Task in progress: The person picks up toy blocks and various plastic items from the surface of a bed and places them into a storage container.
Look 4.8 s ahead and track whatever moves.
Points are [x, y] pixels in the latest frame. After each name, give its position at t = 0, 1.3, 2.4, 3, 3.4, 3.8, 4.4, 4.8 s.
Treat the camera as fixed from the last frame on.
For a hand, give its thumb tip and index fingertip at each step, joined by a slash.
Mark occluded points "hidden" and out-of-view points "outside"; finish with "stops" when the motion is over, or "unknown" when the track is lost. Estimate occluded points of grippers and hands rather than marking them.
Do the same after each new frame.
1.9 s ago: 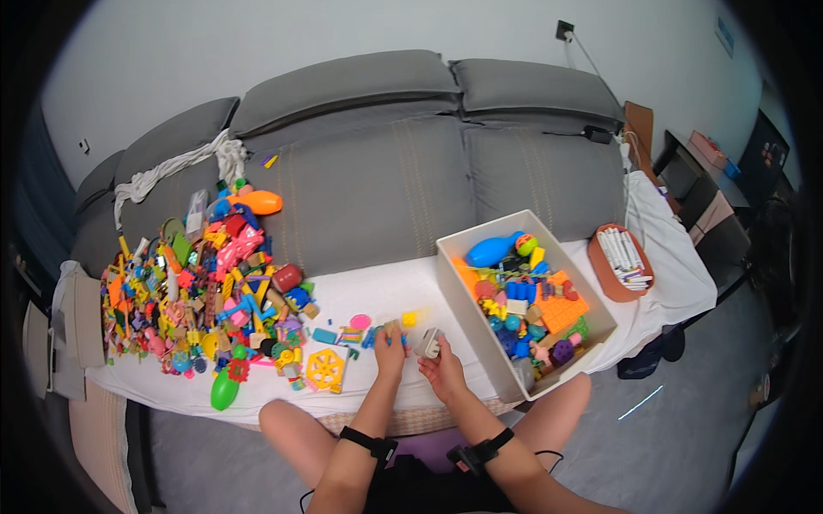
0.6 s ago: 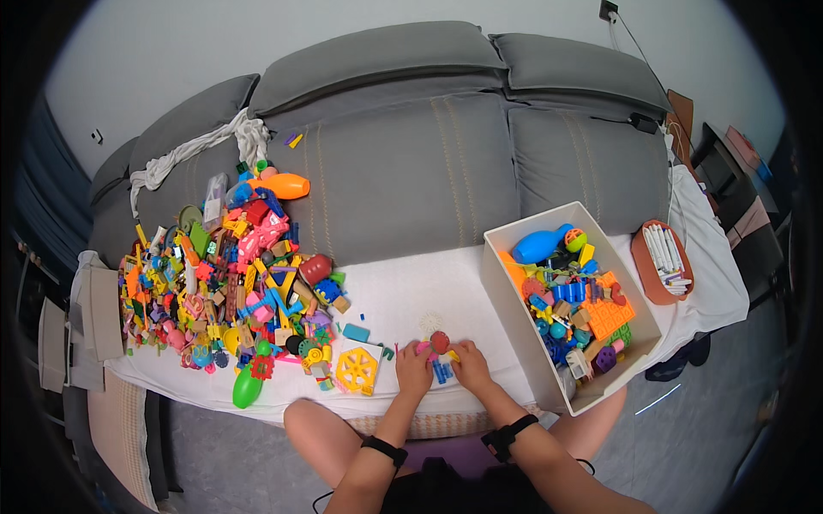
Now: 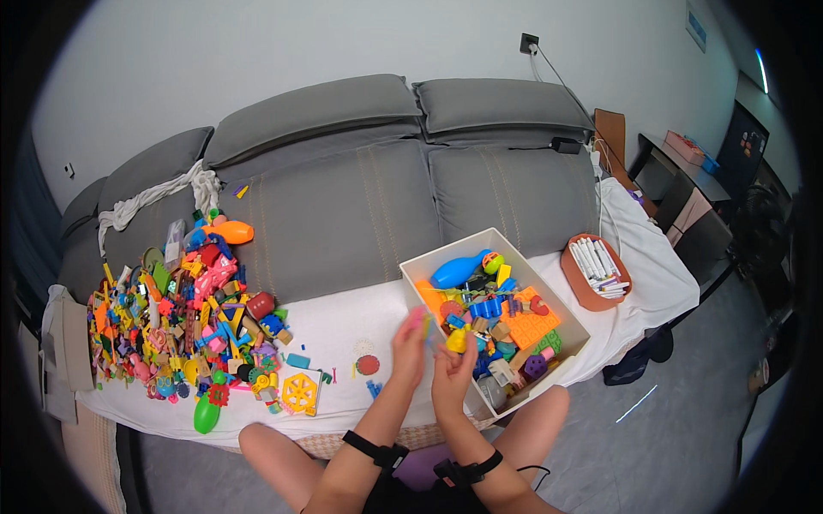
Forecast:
pink round gear: [417, 319] [495, 320] hidden hidden hidden hidden hidden hidden
red round gear: [368, 365] [386, 368] [445, 305] [445, 305] [445, 305] hidden hidden hidden
teal round gear: hidden [376, 372] [470, 330] stops
white round gear: [364, 348] [364, 348] [364, 348] [375, 344] [401, 346] [499, 335] stops
left hand: [423, 322]/[420, 308] [357, 375]/[352, 369] [388, 367]/[382, 357] [382, 393]/[380, 380] [367, 351]/[355, 344] [402, 330]/[395, 317] [268, 382]/[247, 386] [271, 376]/[255, 378]
right hand: [438, 355]/[462, 333] [378, 374]/[387, 369] [394, 353]/[393, 344] [376, 350]/[381, 341] [403, 354]/[403, 361] [414, 347]/[415, 337] [293, 380]/[289, 357] [272, 372]/[269, 352]

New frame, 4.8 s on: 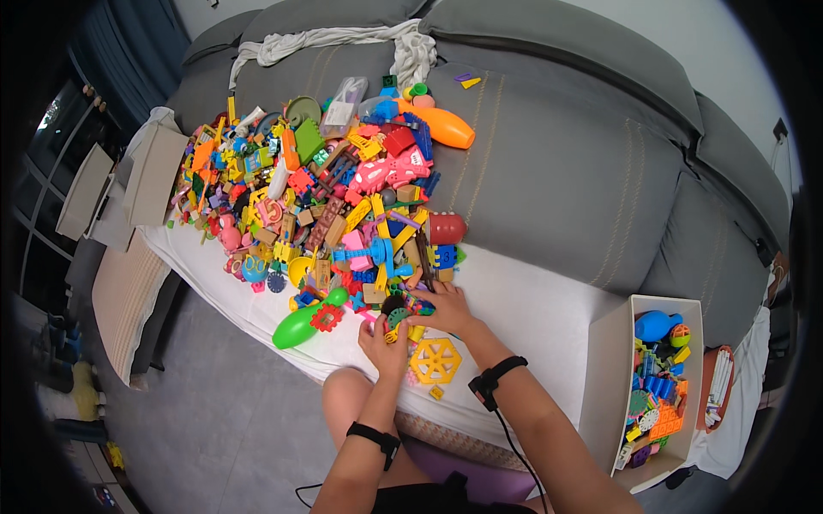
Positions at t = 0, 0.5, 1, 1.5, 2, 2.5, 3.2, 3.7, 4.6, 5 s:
yellow hexagonal wheel: [435, 361] [511, 392] [546, 421] [546, 421] [546, 421] [546, 421] [525, 394] [610, 390] [666, 452] [666, 452]
white square plate with round hole: hidden hidden hidden hidden hidden hidden [485, 398] [485, 398] [514, 385] [547, 383]
long pink stick: hidden [434, 298] [459, 290] [498, 319] [606, 312] [655, 348] stops
dark brown fence piece: [424, 262] [498, 283] [550, 318] [550, 319] [643, 402] [676, 447] stops
purple toy figure: hidden [503, 317] [539, 338] stops
left hand: [405, 326]/[383, 317] [494, 352]/[476, 342] [484, 352]/[486, 346] [480, 375]/[478, 355] [592, 379]/[595, 358] [549, 387]/[549, 380] [484, 367]/[476, 355] [537, 353]/[525, 343] [500, 397]/[497, 375] [486, 367]/[482, 361]
right hand: [411, 324]/[416, 295] [492, 344]/[495, 328] [547, 350]/[549, 345] [537, 339]/[545, 339] [629, 401]/[623, 400] [576, 391]/[579, 382] [519, 395]/[540, 379] [583, 385]/[585, 376] [524, 388]/[535, 386] [560, 386]/[548, 398]

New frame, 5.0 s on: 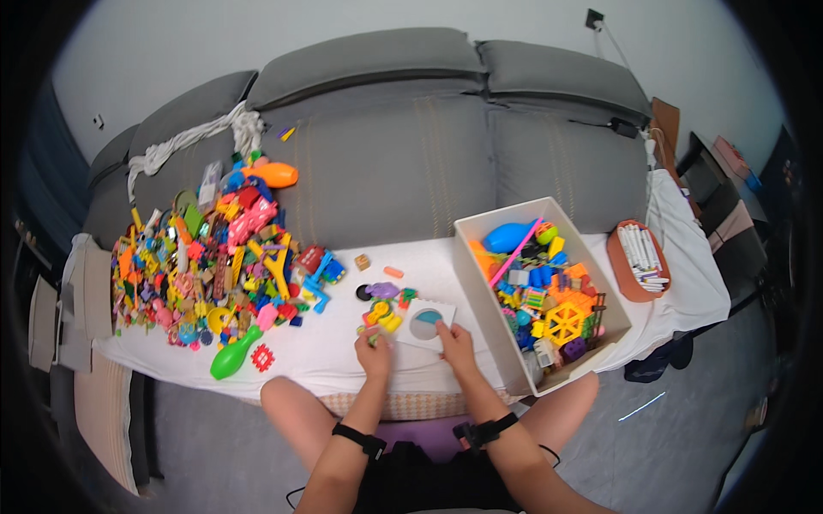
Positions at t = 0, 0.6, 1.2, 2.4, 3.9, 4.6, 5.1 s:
white square plate with round hole: [426, 324] [557, 321] stops
teal rectangular block: [428, 317] [428, 317] [426, 325] [527, 336] stops
small yellow toy: hidden hidden hidden hidden [431, 330] [423, 330] [543, 315]
left hand: [381, 336]/[377, 333] [459, 303]/[462, 294] [397, 320]/[402, 308] [405, 342]/[384, 323] [409, 316]/[397, 302] [399, 320]/[395, 312] [481, 285]/[483, 275]
right hand: [439, 322]/[438, 337] [472, 322]/[474, 310] [425, 336]/[433, 329] [411, 330]/[401, 316] [430, 336]/[436, 321] [419, 325]/[424, 325] [509, 301]/[500, 292]

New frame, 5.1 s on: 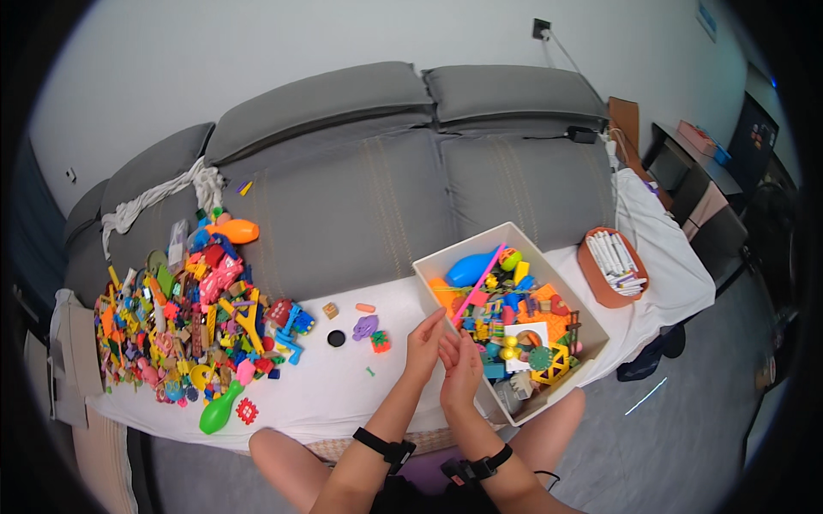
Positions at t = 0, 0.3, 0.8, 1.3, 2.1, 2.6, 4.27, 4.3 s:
purple toy figure: [366, 326] [366, 326] [369, 338] [409, 319] [482, 332] stops
orange and green cube: [381, 341] [382, 340] [407, 354] [486, 345] [542, 384] stops
wooden cube: [331, 310] [331, 310] [331, 310] [331, 310] [331, 310] [333, 330] hidden hidden
small salmon oblong piece: [365, 307] [365, 307] [365, 307] [365, 307] [362, 305] [368, 343] hidden hidden
left hand: [442, 325]/[444, 313] [364, 355]/[364, 341] [378, 348]/[382, 331] [416, 323]/[407, 310] [351, 325]/[325, 309] [352, 343]/[347, 335] [289, 315]/[269, 311] [289, 312]/[271, 310]
right hand: [471, 339]/[462, 330] [385, 356]/[389, 333] [394, 357]/[409, 348] [480, 342]/[465, 331] [371, 323]/[380, 300] [376, 352]/[378, 346] [294, 328]/[297, 299] [292, 326]/[296, 298]

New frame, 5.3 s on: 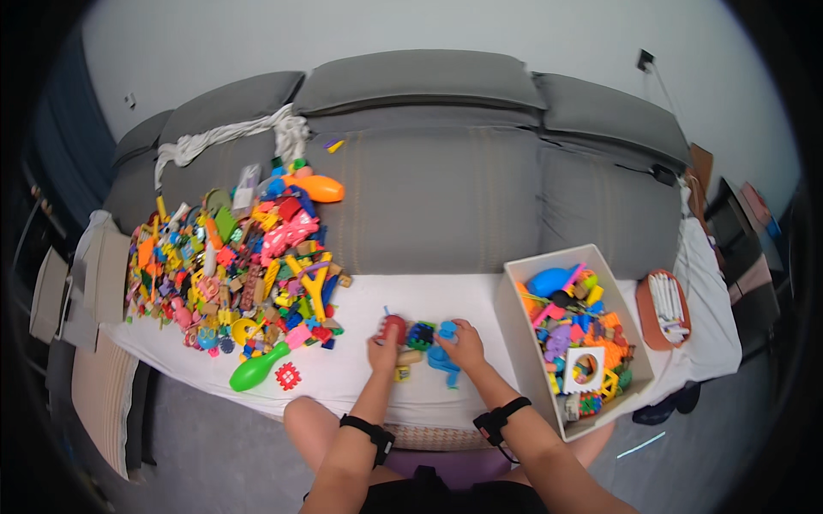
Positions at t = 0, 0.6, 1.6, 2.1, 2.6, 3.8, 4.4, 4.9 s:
dark red toy football: [392, 330] [536, 288] [538, 296] stops
light blue toy frame: [444, 351] [583, 317] [595, 333] stops
blue and green cube: [420, 337] [420, 337] [454, 345] [576, 346] [561, 354] stops
pink brick: [297, 335] [297, 335] [297, 335] [297, 335] [297, 335] [297, 335] [299, 341] [323, 346]
left hand: [394, 326]/[380, 335] [503, 300]/[503, 303] [393, 356]/[390, 352] [489, 330]/[497, 324] [402, 364]/[408, 344] [389, 359]/[384, 349] [301, 344]/[281, 349] [322, 342]/[312, 342]
right hand: [438, 335]/[447, 327] [567, 339]/[563, 330] [457, 342]/[452, 349] [545, 349]/[537, 336] [421, 337]/[411, 318] [410, 357]/[407, 349] [314, 350]/[314, 319] [339, 356]/[332, 323]

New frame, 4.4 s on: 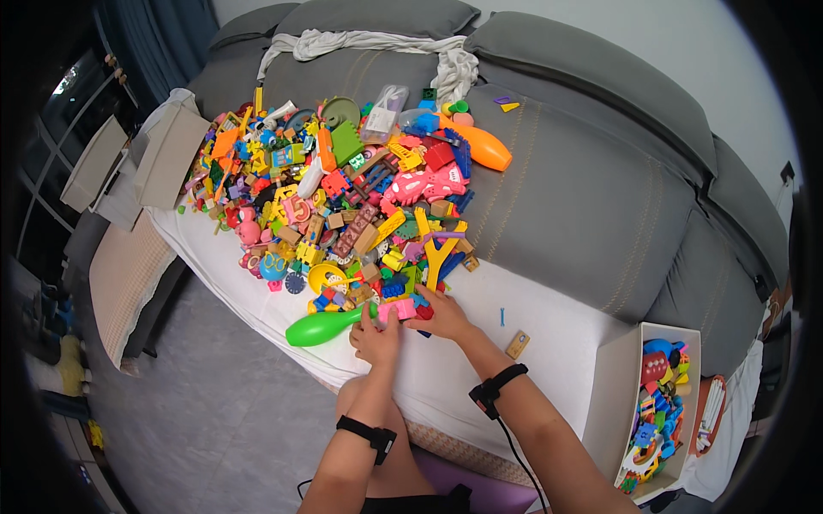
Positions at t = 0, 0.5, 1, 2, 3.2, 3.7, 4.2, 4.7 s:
green bowling pin: [319, 328] [319, 328] [320, 330] [557, 355] [671, 375] stops
pink brick: [397, 310] [425, 325] [428, 331] [627, 390] [649, 470] stops
red arch block: hidden hidden hidden hidden [501, 392] [647, 402] [645, 441] [645, 441]
left hand: [395, 311]/[366, 306] [423, 318]/[407, 312] [347, 331]/[340, 305] [548, 395]/[570, 388] [500, 405]/[506, 387] [646, 415]/[657, 396] [606, 414]/[618, 405] [506, 350]/[518, 336]
right hand: [409, 324]/[420, 287] [436, 341]/[441, 301] [428, 345]/[443, 320] [612, 395]/[596, 389] [514, 392]/[518, 383] [650, 435]/[660, 426] [622, 437]/[644, 420] [520, 372]/[527, 355]

